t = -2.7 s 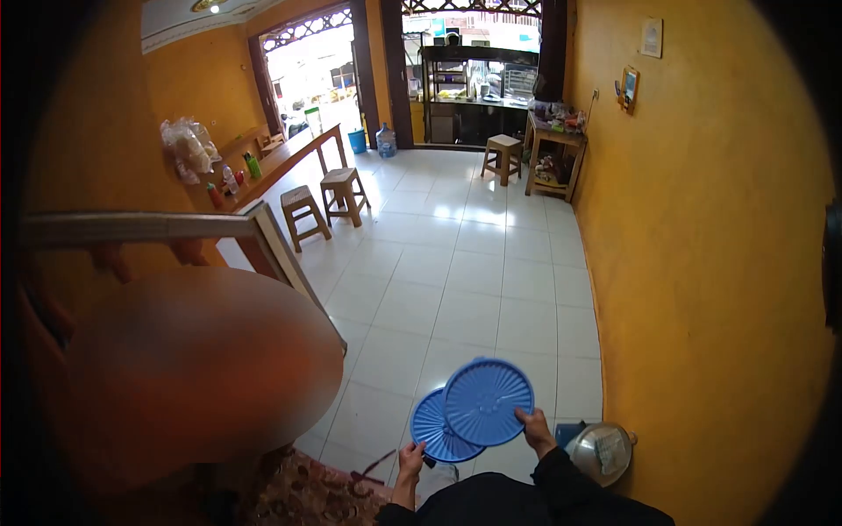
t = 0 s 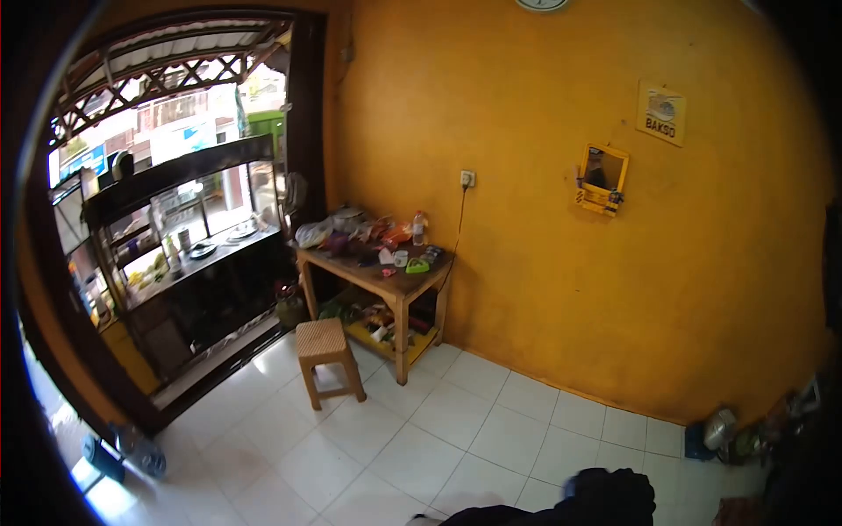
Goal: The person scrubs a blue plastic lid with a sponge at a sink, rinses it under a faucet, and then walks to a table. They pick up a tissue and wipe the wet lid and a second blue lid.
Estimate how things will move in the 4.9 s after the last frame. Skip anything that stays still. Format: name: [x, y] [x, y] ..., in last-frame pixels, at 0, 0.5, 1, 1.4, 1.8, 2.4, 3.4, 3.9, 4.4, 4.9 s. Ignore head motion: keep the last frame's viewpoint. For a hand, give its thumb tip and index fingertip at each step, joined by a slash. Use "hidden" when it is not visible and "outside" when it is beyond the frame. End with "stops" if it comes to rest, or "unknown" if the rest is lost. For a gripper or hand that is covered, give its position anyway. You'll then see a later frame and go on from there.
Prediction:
large blue plastic lid: hidden [333, 435] [199, 336] [225, 439] [118, 382] hidden hidden hidden hidden hidden

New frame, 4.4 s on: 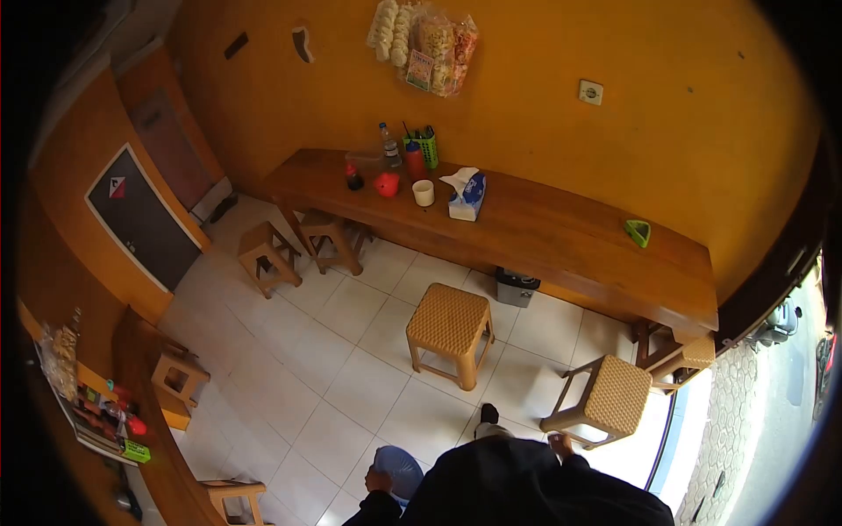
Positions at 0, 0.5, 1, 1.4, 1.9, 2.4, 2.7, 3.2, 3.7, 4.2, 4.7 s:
large blue plastic lid: [397, 473] [411, 443] [388, 404] [388, 375] [400, 366] [401, 346] [408, 378] [403, 342] [384, 358] [359, 289] [353, 399]
small blue plastic lid: hidden hidden hidden hidden hidden hidden hidden [429, 347] [415, 352] [398, 287] [393, 376]
bunch of white tissues: [458, 179] [458, 179] [458, 179] [462, 176] [495, 98] [486, 152] [508, 125] [468, 172] [483, 137] [348, 255] [338, 410]
left hand: [386, 473]/[378, 469] [405, 447]/[397, 452] [382, 410]/[374, 413] [382, 381]/[375, 386] [393, 371]/[392, 379] [392, 351]/[387, 355] [407, 382]/[400, 389] [391, 344]/[387, 354] [383, 366]/[377, 375] [360, 307]/[353, 313] [375, 422]/[366, 427]
right hand: [549, 436]/[547, 438] [479, 265]/[478, 263] [455, 196]/[467, 177] [461, 180]/[465, 178] [500, 110]/[505, 102] [489, 149]/[492, 146] [512, 131]/[512, 126] [456, 184]/[469, 171] [494, 129]/[497, 125] [349, 253]/[339, 249] [351, 411]/[322, 411]

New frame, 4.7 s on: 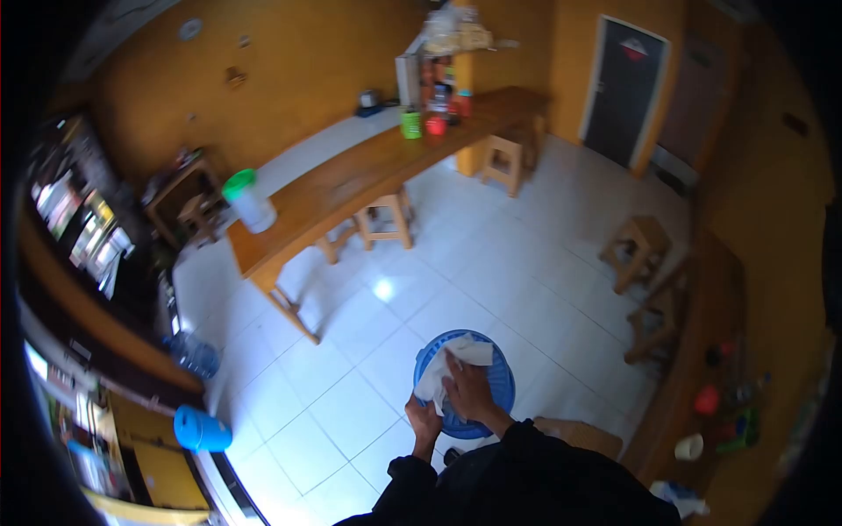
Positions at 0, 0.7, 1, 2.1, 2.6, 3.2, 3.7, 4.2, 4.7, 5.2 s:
large blue plastic lid: [463, 379] [331, 362] [305, 325] [208, 380] [176, 353] [172, 293] [143, 284] [152, 261] [171, 217] [177, 203]
small blue plastic lid: [480, 423] [365, 390] [341, 349] [235, 383] [197, 358] [169, 309] [156, 279] [169, 246] [181, 220] [179, 213]
bunch of white tissues: [447, 368] [326, 361] [295, 316] [197, 373] [180, 351] [175, 294] [145, 285] [161, 266] [169, 217] [187, 204]
left hand: [435, 398]/[431, 387] [318, 384]/[310, 382] [288, 353]/[291, 351] [205, 405]/[207, 402] [169, 371]/[172, 371] [162, 309]/[165, 310] [136, 298]/[141, 299] [143, 272]/[145, 273] [163, 227]/[166, 230] [168, 210]/[171, 213]
right hand: [446, 380]/[449, 350] [333, 370]/[321, 346] [298, 331]/[284, 313] [211, 384]/[193, 379] [189, 359]/[174, 351] [180, 300]/[174, 288] [150, 294]/[143, 287] [164, 272]/[162, 263] [170, 224]/[166, 218] [191, 205]/[185, 201]

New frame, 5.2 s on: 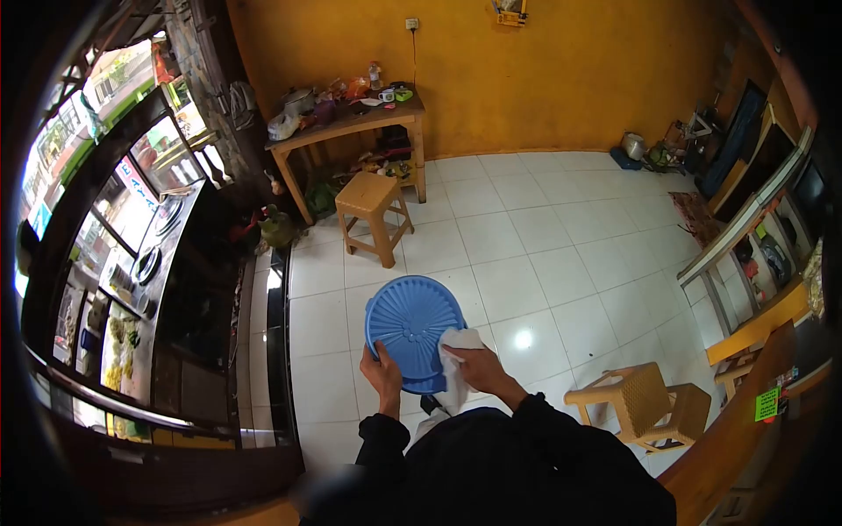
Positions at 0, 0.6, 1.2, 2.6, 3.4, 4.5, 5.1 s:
large blue plastic lid: [414, 329] [431, 245] [439, 149] [423, 90] [411, 94] [388, 81] [380, 85]
small blue plastic lid: [426, 384] [444, 239] [467, 123] [441, 62] [428, 63] hidden hidden
bunch of white tissues: [457, 363] [443, 226] [457, 141] [422, 79] [398, 73] [381, 62] [385, 69]
left hand: [378, 340]/[385, 349] [407, 248]/[409, 250] [418, 157]/[419, 159] [410, 92]/[410, 95] [404, 98]/[402, 101] [379, 83]/[373, 82] [373, 86]/[369, 88]
right hand: [462, 357]/[444, 333] [449, 213]/[449, 204] [460, 140]/[457, 133] [425, 79]/[424, 71] [402, 80]/[399, 74] [385, 65]/[381, 60] [385, 71]/[382, 66]

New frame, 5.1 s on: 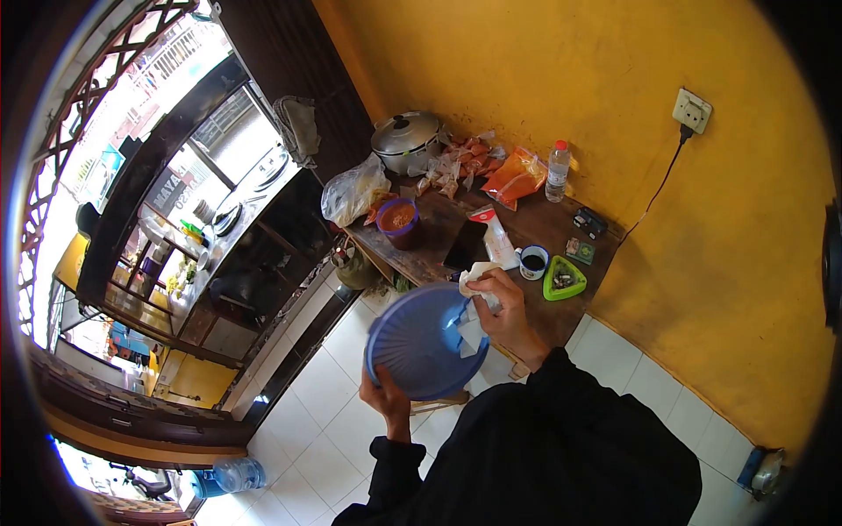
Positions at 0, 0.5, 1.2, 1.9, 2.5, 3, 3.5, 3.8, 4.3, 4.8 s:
large blue plastic lid: [426, 342] [398, 321] [492, 318] [606, 331] [500, 343] [468, 354] [443, 350] [433, 330] [427, 319] [444, 331]
small blue plastic lid: hidden [434, 371] [449, 373] [510, 328] [520, 334] stops
bunch of white tissues: [476, 297] [476, 307] [541, 314] [631, 361] [540, 325] [483, 314] [479, 310] [480, 291] [484, 313] [448, 286]
left hand: [374, 364]/[375, 351] [357, 362]/[365, 355] [419, 355]/[411, 351] [483, 327]/[475, 325] [469, 328]/[466, 312] [441, 335]/[443, 326] [400, 338]/[400, 333] [375, 331]/[382, 329] [383, 345]/[391, 340] [405, 346]/[415, 348]
right hand: [476, 299]/[471, 289] [478, 308]/[476, 294] [530, 298]/[538, 286] [637, 341]/[642, 335] [527, 316]/[529, 298] [489, 316]/[466, 302] [483, 305]/[458, 296] [481, 282]/[463, 269] [489, 297]/[483, 283] [452, 306]/[445, 284]

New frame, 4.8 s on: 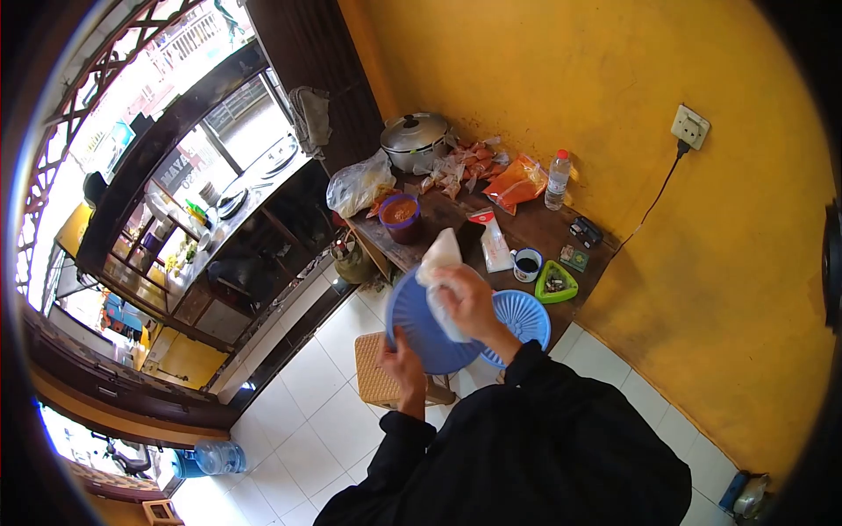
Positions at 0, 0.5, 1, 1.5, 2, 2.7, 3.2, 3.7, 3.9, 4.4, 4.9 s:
large blue plastic lid: [435, 320] [438, 331] [426, 335] [381, 349] [348, 339] [391, 336] [396, 337] [368, 336] [365, 338] [367, 332] [382, 333]
bunch of white tissues: [442, 274] [433, 291] [425, 300] [403, 311] [391, 355] [364, 347] [352, 312] [370, 380] [396, 347] [388, 350] [406, 337]
left hand: [397, 331]/[406, 334] [403, 342]/[408, 343] [399, 350]/[398, 343] [353, 369]/[354, 363] [316, 366]/[327, 365] [335, 357]/[354, 360] [337, 351]/[355, 349] [316, 360]/[334, 357] [312, 360]/[331, 356] [316, 354]/[334, 353] [328, 350]/[347, 354]
right hand: [445, 293]/[440, 271] [436, 315]/[426, 296] [431, 314]/[424, 293] [409, 325]/[397, 304] [402, 371]/[385, 358] [388, 384]/[368, 379] [377, 340]/[347, 326] [407, 395]/[379, 392] [431, 361]/[405, 364] [426, 352]/[414, 356] [427, 350]/[422, 349]

